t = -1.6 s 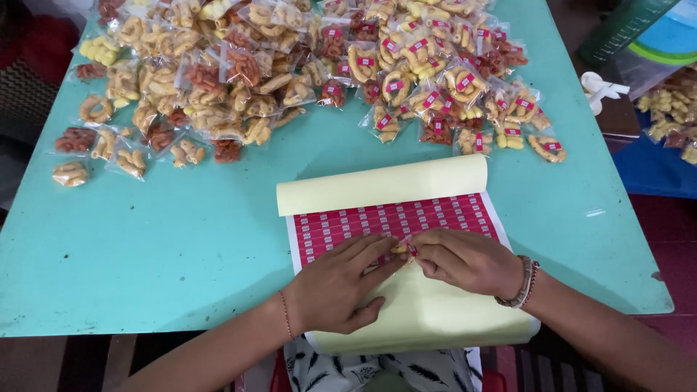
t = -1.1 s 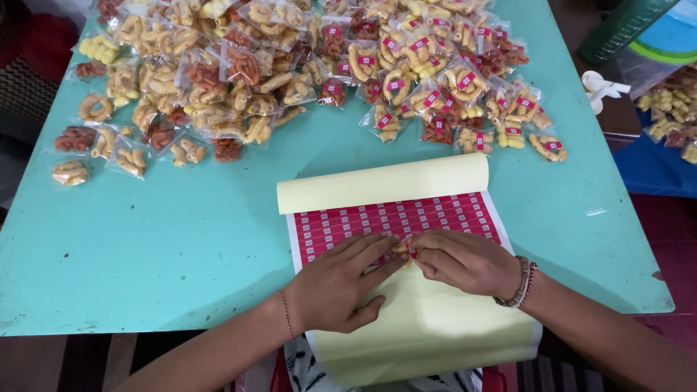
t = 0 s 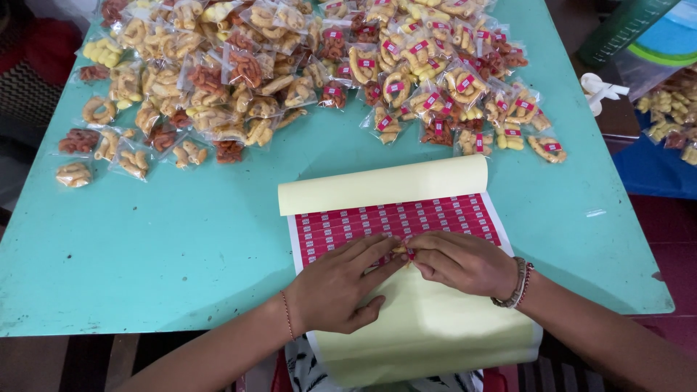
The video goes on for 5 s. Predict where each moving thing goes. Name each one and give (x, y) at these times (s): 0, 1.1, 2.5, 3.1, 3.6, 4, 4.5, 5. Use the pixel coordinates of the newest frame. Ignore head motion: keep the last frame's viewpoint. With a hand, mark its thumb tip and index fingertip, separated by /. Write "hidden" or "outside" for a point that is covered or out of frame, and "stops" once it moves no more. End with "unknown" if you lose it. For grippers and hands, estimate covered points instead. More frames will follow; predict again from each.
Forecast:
clear packet of tan snacks: (397, 253) (398, 253) (403, 254) (405, 254) (407, 252) (419, 244) (510, 88) (499, 60)
left hand: (383, 297)/(405, 259) (382, 294)/(403, 260) (381, 294)/(404, 260) (381, 294)/(403, 260) (391, 295)/(406, 258) (381, 289)/(397, 246) (214, 180)/(232, 178) (229, 181)/(226, 160)
right hand: (417, 265)/(416, 253) (415, 263)/(414, 254) (428, 284)/(418, 262) (427, 289)/(407, 265) (423, 271)/(418, 259) (419, 258)/(413, 234) (503, 95)/(510, 71) (505, 65)/(497, 44)

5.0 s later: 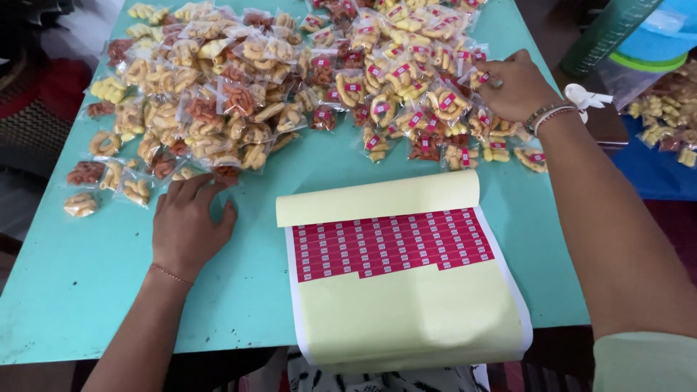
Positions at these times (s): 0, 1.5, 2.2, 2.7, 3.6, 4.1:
clear packet of red-brown snacks: (225, 174) (228, 209) (375, 255) (370, 261) (376, 281) (385, 266)
left hand: (226, 204)/(223, 184) (206, 215)/(217, 224) (373, 286)/(375, 262) (359, 272)/(371, 252) (348, 293)/(370, 286) (376, 324)/(391, 279)
right hand: (485, 83)/(477, 63) (444, 270)/(462, 280) (444, 269)/(462, 281) (440, 270)/(458, 278) (441, 270)/(457, 278) (443, 271)/(462, 282)

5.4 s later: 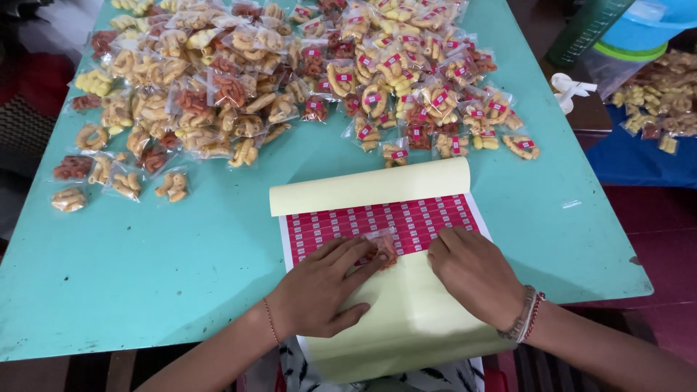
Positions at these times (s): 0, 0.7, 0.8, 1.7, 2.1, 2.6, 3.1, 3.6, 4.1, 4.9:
right hand: (451, 253)/(453, 272) (442, 260)/(441, 263) (436, 264)/(439, 266) (440, 255)/(449, 261) (442, 262)/(434, 254) (434, 257)/(440, 265) (439, 254)/(442, 257) (435, 260)/(440, 263) (435, 252)/(444, 262) (445, 264)/(441, 263)

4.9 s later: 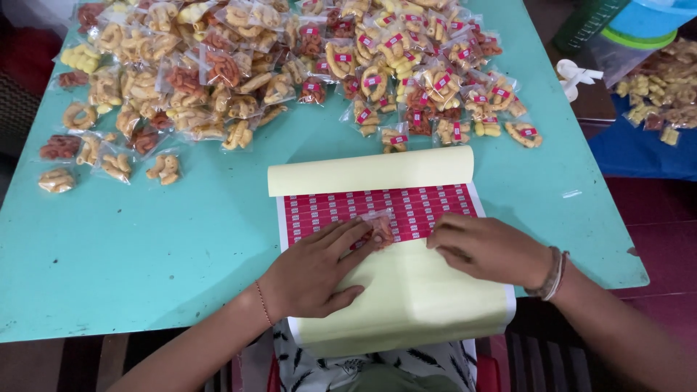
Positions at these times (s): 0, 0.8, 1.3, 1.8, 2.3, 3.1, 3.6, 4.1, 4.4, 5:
clear packet of red-brown snacks: (378, 230) (375, 228) (370, 232) (364, 228) (362, 226) (361, 224) (363, 227) (375, 233) stops
left hand: (359, 288)/(377, 243) (354, 288)/(371, 243) (352, 291)/(369, 243) (343, 290)/(363, 237) (343, 290)/(361, 236) (337, 290)/(359, 236) (362, 298)/(366, 237) (372, 303)/(380, 246) (383, 295)/(382, 241) (379, 287)/(380, 236)
right hand: (442, 251)/(438, 250) (430, 252)/(434, 250) (428, 250)/(436, 255) (420, 271)/(444, 260) (435, 253)/(426, 263) (436, 251)/(428, 257) (428, 255)/(432, 254) (430, 246)/(441, 253) (436, 248)/(442, 256) (434, 246)/(437, 245)

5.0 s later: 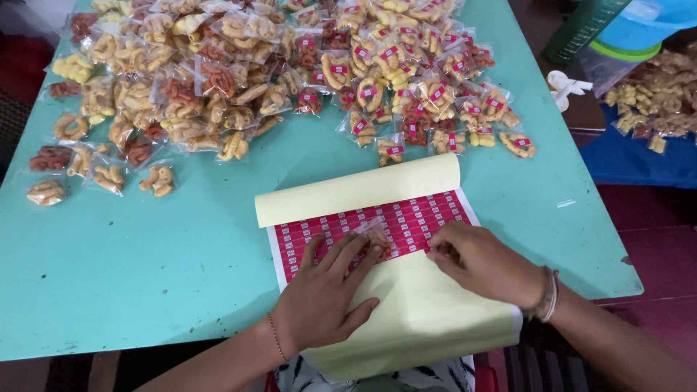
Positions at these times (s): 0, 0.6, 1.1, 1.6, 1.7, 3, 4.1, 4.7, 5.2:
clear packet of red-brown snacks: (375, 240) (374, 236) (374, 239) (382, 265) (381, 265) (392, 266) stops
small red sticker label: hidden hidden hidden (414, 243) (410, 244) (398, 264) stops
left hand: (378, 299)/(378, 248) (381, 302)/(381, 247) (376, 300)/(384, 246) (392, 319)/(396, 267) (389, 315)/(395, 266) (371, 316)/(388, 269) stops
right hand: (432, 257)/(435, 256) (431, 255)/(435, 260) (440, 253)/(448, 259) (424, 241)/(425, 243) (420, 243)/(420, 245) (404, 273)/(408, 270) stops

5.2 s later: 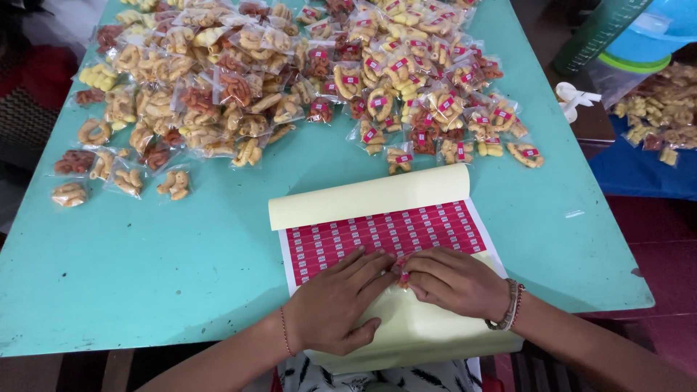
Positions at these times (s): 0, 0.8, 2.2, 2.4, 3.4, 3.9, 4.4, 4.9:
clear packet of red-brown snacks: (401, 273) (401, 272) (405, 272) (404, 271) (406, 271) (400, 269) (405, 268) (466, 73)
left hand: (380, 322)/(397, 274) (379, 322)/(397, 273) (379, 320)/(400, 273) (379, 321)/(397, 274) (379, 321)/(400, 275) (385, 321)/(398, 273) (370, 303)/(368, 267) (204, 189)/(188, 174)
right hand: (410, 283)/(411, 275) (410, 282)/(411, 278) (421, 297)/(413, 282) (421, 297)/(413, 279) (422, 303)/(413, 279) (414, 306)/(404, 279) (415, 288)/(403, 270) (460, 83)/(461, 76)

